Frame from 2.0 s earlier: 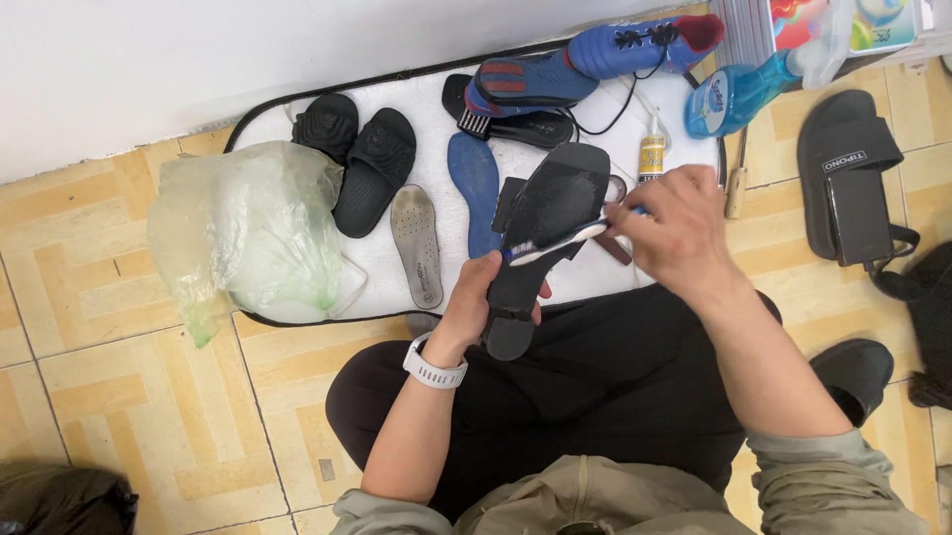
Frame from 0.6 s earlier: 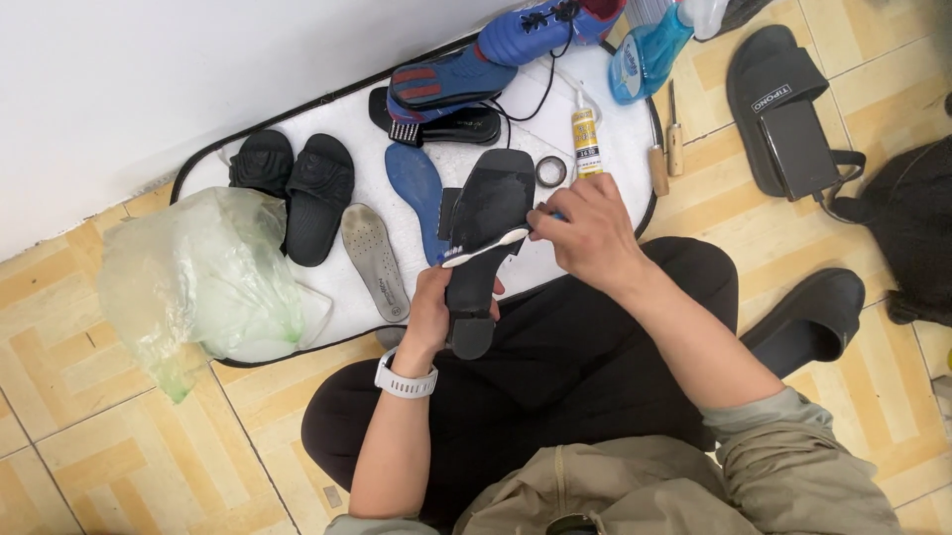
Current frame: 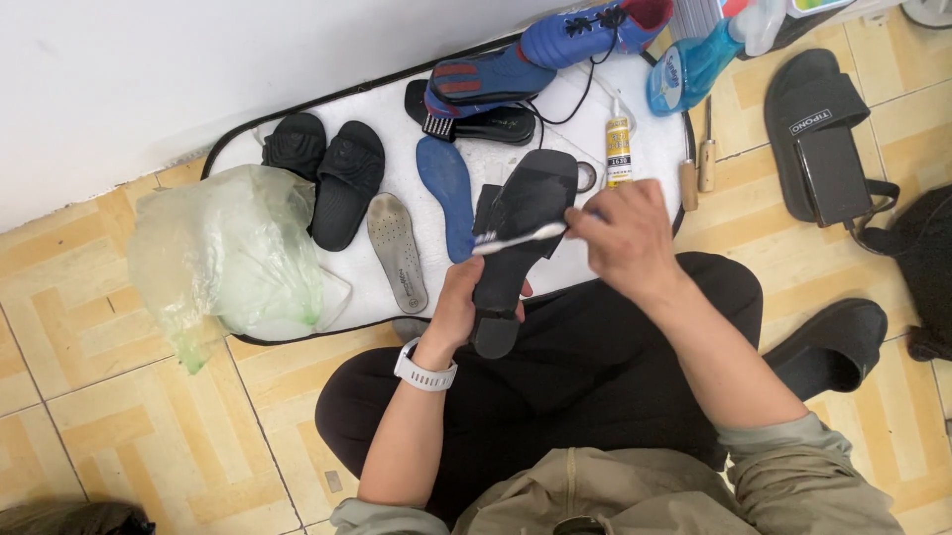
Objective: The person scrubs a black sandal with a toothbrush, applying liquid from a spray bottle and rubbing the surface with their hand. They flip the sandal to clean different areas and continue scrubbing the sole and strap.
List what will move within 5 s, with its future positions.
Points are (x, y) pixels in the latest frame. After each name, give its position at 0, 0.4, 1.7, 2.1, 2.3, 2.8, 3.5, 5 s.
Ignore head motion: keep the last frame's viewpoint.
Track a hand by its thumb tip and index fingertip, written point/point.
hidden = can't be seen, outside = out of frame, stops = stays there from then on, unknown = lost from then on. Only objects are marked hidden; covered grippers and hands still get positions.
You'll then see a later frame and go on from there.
blue and white toothbrush: (541, 233) (571, 176) (576, 219) (612, 175) (581, 206) (568, 233) (612, 190) (570, 206)
left hand: (479, 256)/(524, 293) (489, 262)/(531, 303) (485, 259)/(526, 292) (482, 259)/(520, 297) (480, 257)/(522, 296) (462, 255)/(522, 287) (463, 255)/(524, 288) (441, 268)/(522, 265)
right hand: (582, 206)/(587, 210) (597, 178)/(605, 180) (609, 217)/(614, 216) (626, 208)/(631, 205) (610, 215)/(616, 212) (602, 233)/(608, 233) (633, 204)/(638, 218) (593, 225)/(592, 233)

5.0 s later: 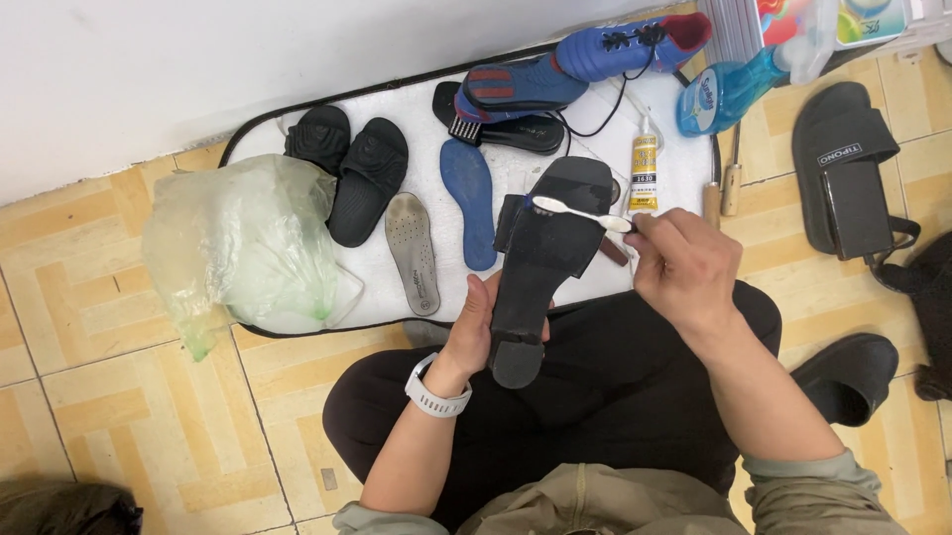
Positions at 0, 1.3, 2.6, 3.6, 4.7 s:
blue and white toothbrush: (601, 220) (599, 235) (620, 223) (640, 200) (659, 229)
left hand: (466, 273)/(547, 276) (539, 303)/(526, 310) (525, 294)/(516, 288) (520, 293)/(516, 278) (513, 290)/(520, 270)
right hand: (624, 241)/(621, 249) (664, 167)/(638, 196) (705, 168)/(655, 195) (703, 168)/(698, 185) (662, 263)/(669, 254)

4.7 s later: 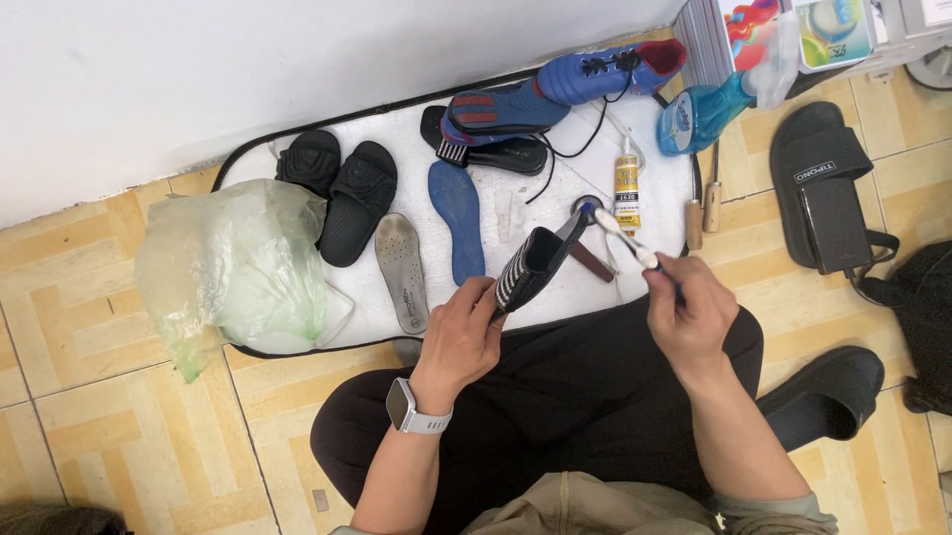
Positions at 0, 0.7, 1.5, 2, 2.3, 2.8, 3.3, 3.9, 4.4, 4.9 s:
black heeled sandal: (533, 266) (525, 282) (498, 301) (505, 310) (515, 312) (514, 304) (525, 306) stops
blue and white toothbrush: (635, 247) (615, 242) (628, 255) (593, 289) (609, 287) (642, 192) (682, 179) (602, 176) (571, 177) (557, 189)
left hand: (497, 307)/(504, 288) (478, 307)/(498, 285) (475, 308)/(511, 295) (485, 310)/(527, 316) (497, 314)/(532, 313) (493, 311)/(524, 296) (497, 301)/(517, 278) (501, 305)/(511, 296) (503, 307)/(513, 297) (502, 305)/(506, 301)
right hand: (639, 279)/(646, 270) (633, 265)/(637, 263) (650, 273)/(654, 265) (629, 276)/(638, 268) (645, 277)/(647, 263) (669, 218)/(668, 222) (670, 224)/(669, 216) (610, 203)/(623, 201) (570, 214)/(570, 224) (574, 214)/(584, 224)

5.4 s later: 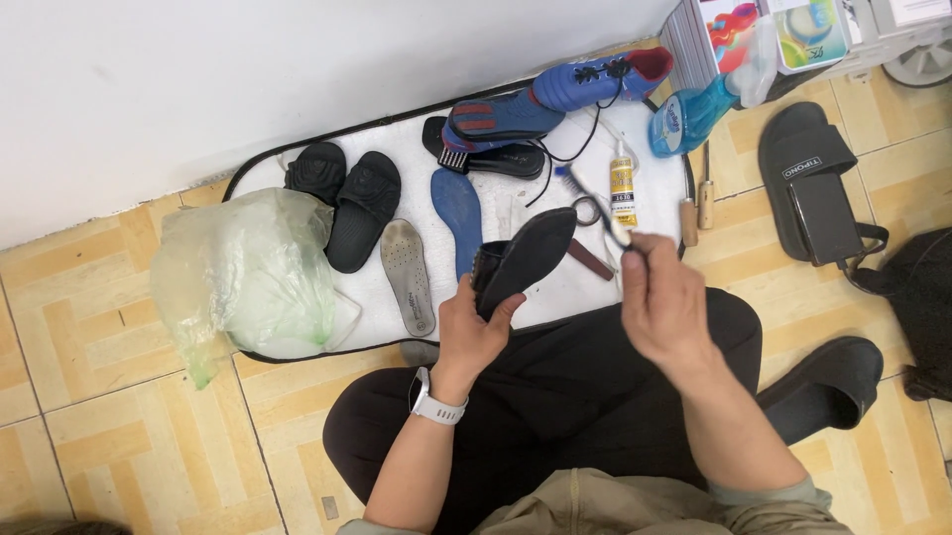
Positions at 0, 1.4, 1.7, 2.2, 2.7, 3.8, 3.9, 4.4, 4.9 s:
black heeled sandal: (513, 272) (497, 280) (499, 280) (501, 282) (503, 284) (507, 287) (510, 288) (477, 275) (478, 277)
blue and white toothbrush: (604, 217) (578, 267) (598, 253) (584, 286) (560, 295) (520, 287) (507, 303) (575, 217) (492, 212)
brown sandpaper strip: (591, 260) (591, 260) (591, 260) (591, 260) (591, 260) (591, 260) (591, 260) (591, 260) (569, 258)
left hand: (520, 297)/(495, 282) (512, 295)/(503, 285) (509, 296)/(504, 286) (511, 298)/(506, 289) (513, 299)/(506, 290) (517, 303)/(508, 294) (517, 302)/(509, 293) (489, 289)/(482, 281) (486, 290)/(483, 280)
right hand: (636, 253)/(627, 247) (601, 274)/(598, 271) (618, 269)/(613, 267) (621, 279)/(611, 286) (612, 273)/(602, 281) (590, 288)/(567, 285) (583, 284)/(563, 283) (605, 239)/(607, 233) (579, 261)/(590, 253)

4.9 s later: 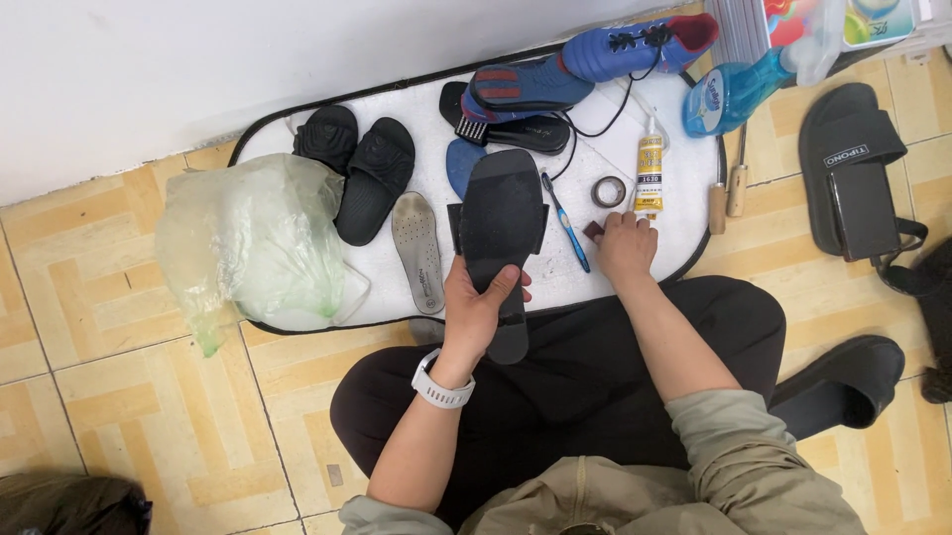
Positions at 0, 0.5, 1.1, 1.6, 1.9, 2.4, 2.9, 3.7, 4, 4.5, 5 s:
black heeled sandal: (501, 247) (509, 250) (529, 262) (529, 253) (527, 258) (537, 269) (530, 271) (540, 279) stops
brown sandpaper strip: (595, 232) (600, 213) (491, 260) (486, 267) (518, 230) (566, 167) (527, 242) (562, 221) (541, 248) (611, 175) (593, 196)
left hand: (509, 261)/(506, 251) (516, 263)/(509, 255) (531, 286)/(532, 276) (532, 288)/(530, 279) (532, 291)/(530, 281) (536, 293)/(537, 288) (538, 298)/(535, 296) stops
right hand: (600, 236)/(613, 228) (602, 220)/(604, 214) (528, 264)/(517, 262) (524, 263)/(518, 268) (530, 239)/(529, 249) (567, 183)/(566, 198) (548, 231)/(534, 254) (563, 221)/(555, 230) (556, 243)/(539, 256) (587, 184)/(580, 203) (576, 214)/(566, 221)

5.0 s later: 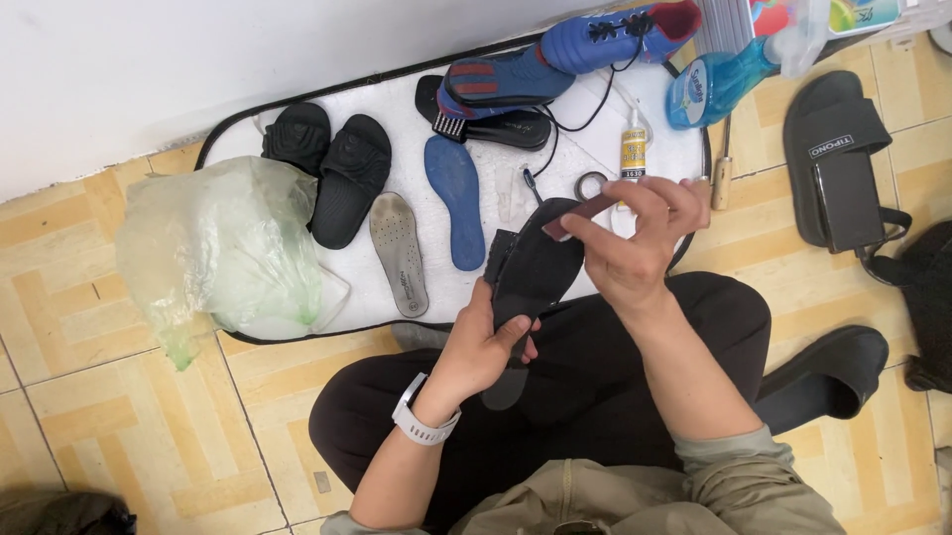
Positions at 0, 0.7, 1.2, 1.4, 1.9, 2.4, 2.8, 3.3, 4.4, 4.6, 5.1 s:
brown sandpaper strip: (582, 213) (579, 202) (541, 256) (537, 258) (571, 219) (595, 233) (600, 232) (584, 248) (571, 199) (567, 211) (597, 236)
right hand: (564, 223)/(553, 230) (555, 251)/(527, 233) (540, 255)/(517, 246) (536, 262)/(510, 252) (563, 232)/(539, 229) (561, 282)/(543, 270) (558, 271)/(547, 261) (551, 283)/(541, 272) (528, 232)/(521, 226) (549, 226)/(534, 237) (559, 269)/(557, 259)

